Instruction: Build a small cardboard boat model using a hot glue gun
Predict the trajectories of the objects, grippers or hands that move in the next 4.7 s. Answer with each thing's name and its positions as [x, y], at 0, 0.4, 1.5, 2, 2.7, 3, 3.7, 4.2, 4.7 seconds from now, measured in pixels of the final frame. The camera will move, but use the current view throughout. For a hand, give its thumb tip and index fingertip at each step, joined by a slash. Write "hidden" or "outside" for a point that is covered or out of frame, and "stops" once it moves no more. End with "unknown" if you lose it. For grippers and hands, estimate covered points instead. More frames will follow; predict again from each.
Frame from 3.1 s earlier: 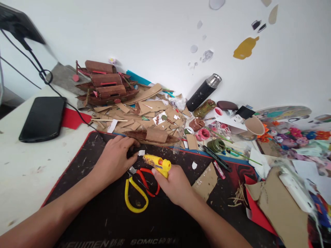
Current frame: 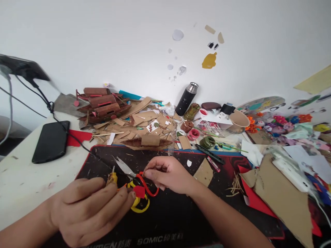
yellow hot glue gun: [113, 180] [113, 181] hidden [114, 196] stops
small red and white paper cutout: [139, 192] [147, 201] [154, 196] [157, 158] [152, 147] [150, 145] [150, 143] stops
left hand: [112, 208]/[135, 202] [122, 203]/[147, 209] [126, 192]/[149, 194] [143, 141]/[138, 135] [145, 142]/[141, 147] [145, 142]/[141, 147] [149, 145]/[139, 146] [148, 140]/[138, 145] [149, 140]/[138, 146]
right hand: [139, 175]/[144, 177] [145, 190]/[149, 188] [154, 188]/[155, 188] [159, 155]/[161, 159] [155, 144]/[155, 148] [154, 143]/[154, 147] [153, 141]/[153, 144] [153, 139]/[153, 143] [156, 141]/[152, 143]

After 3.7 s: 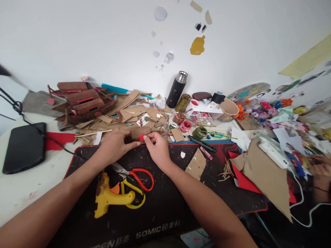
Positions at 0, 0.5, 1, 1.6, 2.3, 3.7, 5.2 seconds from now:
left hand: [140, 141]/[130, 143] [140, 136]/[130, 142] [140, 136]/[130, 143] [139, 135]/[131, 142] [141, 136]/[134, 140] [141, 135]/[132, 140] [131, 159]/[128, 150]
right hand: [144, 136]/[145, 139] [144, 135]/[145, 139] [147, 136]/[144, 139] [153, 135]/[152, 134] [144, 138]/[148, 141] [143, 139]/[145, 140] [144, 136]/[150, 143]

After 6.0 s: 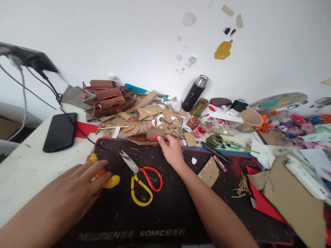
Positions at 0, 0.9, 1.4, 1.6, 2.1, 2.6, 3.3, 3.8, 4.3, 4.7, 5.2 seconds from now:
yellow hot glue gun: [97, 176] [85, 163] stops
left hand: [93, 185]/[109, 179] [154, 137]/[145, 139] [154, 136]/[144, 138] [156, 135]/[144, 139] [156, 134]/[143, 137] [156, 134]/[143, 138] [155, 134]/[143, 138] [155, 135]/[142, 139] [154, 136]/[146, 140] [150, 139]/[146, 141] [145, 143]/[144, 128]

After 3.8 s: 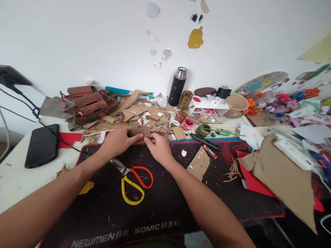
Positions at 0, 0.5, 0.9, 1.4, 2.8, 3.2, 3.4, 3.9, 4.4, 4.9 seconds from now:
small red and white paper cutout: [142, 138] [140, 138] [141, 137] [141, 137] [146, 131] [150, 135] [153, 136] hidden hidden hidden
cardboard boat with plain tan canopy: [140, 133] [139, 133] [140, 134] [142, 134] [143, 129] [145, 132] [146, 135] [148, 147] [136, 130] [130, 125]
left hand: [142, 134]/[129, 140] [139, 136]/[134, 140] [136, 138]/[134, 141] [132, 144]/[131, 129] [135, 140]/[133, 125] [137, 148]/[132, 124] [141, 156]/[134, 127] [146, 133]/[148, 132] [127, 123]/[134, 121] [120, 121]/[125, 121]
right hand: [144, 138]/[145, 141] [145, 138]/[145, 142] [147, 137]/[146, 139] [148, 135]/[147, 135] [155, 129]/[157, 138] [159, 127]/[157, 140] [160, 127]/[158, 142] [153, 131]/[151, 140] [159, 128]/[153, 138] [154, 127]/[153, 134]

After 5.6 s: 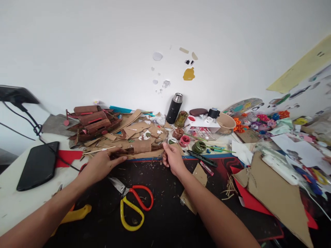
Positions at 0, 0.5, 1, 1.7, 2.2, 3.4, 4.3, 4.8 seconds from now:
yellow hot glue gun: [68, 216] [68, 216] [68, 216] [68, 216] [68, 216] [68, 216] [51, 217] [49, 213]
small red and white paper cutout: [183, 170] [183, 170] [183, 170] [183, 170] [183, 170] [138, 182] [54, 168] [56, 165]
cardboard boat with plain tan canopy: [142, 148] [144, 149] [134, 138] [145, 152] stops
left hand: [129, 156]/[126, 153] [131, 158]/[129, 158] [121, 146]/[116, 147] [129, 156]/[127, 156] unknown
right hand: [163, 142]/[164, 150] [163, 146]/[161, 150] [164, 147]/[162, 152] [185, 141]/[184, 148] [184, 165]/[183, 165] [133, 185]/[143, 182] [61, 236]/[77, 203] [47, 237]/[69, 211]

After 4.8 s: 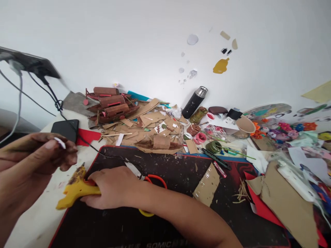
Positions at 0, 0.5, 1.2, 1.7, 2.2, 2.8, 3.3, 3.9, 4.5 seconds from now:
yellow hot glue gun: [77, 189] [148, 152] [193, 150] [168, 164] [158, 164] stops
small red and white paper cutout: [86, 144] [87, 141] [151, 147] [140, 159] stops
right hand: [72, 208]/[89, 187] [148, 158]/[144, 161] [176, 151]/[170, 159] [155, 171]/[155, 176] [150, 172]/[157, 181] [148, 171]/[157, 181] [148, 170]/[159, 182] [149, 168]/[161, 182] [151, 170]/[159, 181]

